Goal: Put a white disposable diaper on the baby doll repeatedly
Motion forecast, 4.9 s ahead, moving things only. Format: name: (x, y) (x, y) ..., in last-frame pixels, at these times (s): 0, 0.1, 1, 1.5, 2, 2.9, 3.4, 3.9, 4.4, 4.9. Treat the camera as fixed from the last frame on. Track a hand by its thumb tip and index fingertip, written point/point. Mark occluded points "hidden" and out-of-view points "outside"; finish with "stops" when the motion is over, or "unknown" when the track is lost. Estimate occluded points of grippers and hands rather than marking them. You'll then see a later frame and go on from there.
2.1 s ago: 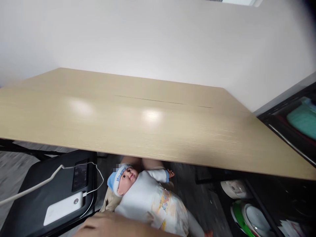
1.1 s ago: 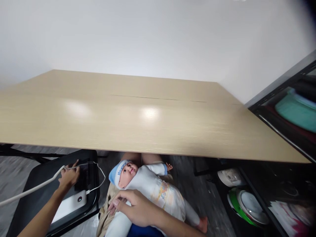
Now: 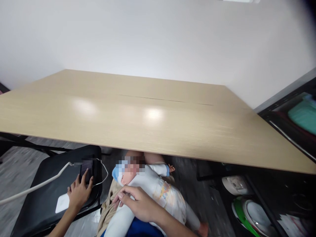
white disposable diaper: (170, 199) (170, 199) (170, 199) (170, 199) (170, 199) (170, 199) (174, 212) (172, 210) (164, 215) (164, 215)
left hand: (91, 177)/(86, 170) (91, 178)/(86, 170) (93, 175)/(87, 168) (93, 175)/(88, 168) (93, 175)/(88, 168) (135, 204)/(142, 197) (172, 217)/(173, 204) (162, 200)/(163, 197) (131, 233)/outside (86, 168)/(82, 164)
right hand: (117, 194)/(110, 202) (117, 194)/(110, 202) (117, 193)/(111, 202) (117, 192)/(111, 203) (118, 192)/(111, 202) (176, 189)/(173, 182) (170, 183)/(166, 185) (167, 174)/(168, 179) (165, 177)/(163, 180) (160, 179)/(158, 182)

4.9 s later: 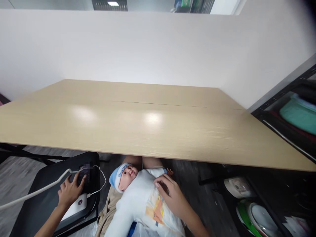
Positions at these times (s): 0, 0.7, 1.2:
baby doll in white outfit: (143, 197) (143, 197) (141, 205)
left hand: (84, 176)/(79, 172) (77, 182)/(71, 179) (124, 196)/(128, 193)
right hand: (157, 182)/(155, 186) (156, 181)/(153, 184) (156, 197)/(153, 198)

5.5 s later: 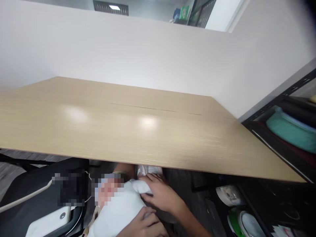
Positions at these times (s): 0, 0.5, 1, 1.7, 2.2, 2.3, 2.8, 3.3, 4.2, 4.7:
baby doll in white outfit: (126, 212) (123, 212) (129, 208) (144, 165) (145, 142) (145, 136) (147, 115) (147, 108) stops
right hand: (143, 195)/(140, 182) (138, 195)/(136, 189) (170, 186)/(159, 176) (168, 153)/(170, 149) (165, 135)/(169, 135) (164, 130)/(168, 130) (161, 111)/(164, 112) (160, 105)/(163, 104) (171, 107)/(172, 107) (173, 108)/(173, 107)

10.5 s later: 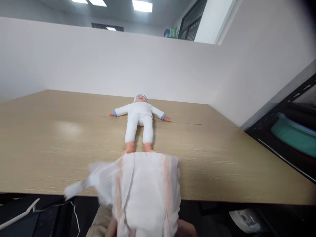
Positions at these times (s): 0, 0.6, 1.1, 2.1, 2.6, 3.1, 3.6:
baby doll in white outfit: (140, 117) (140, 117) (140, 117) (139, 116) (138, 104) (133, 103) (133, 103)
white disposable diaper: hidden (137, 196) (135, 195) (137, 183) (137, 165) (138, 150) (138, 137)

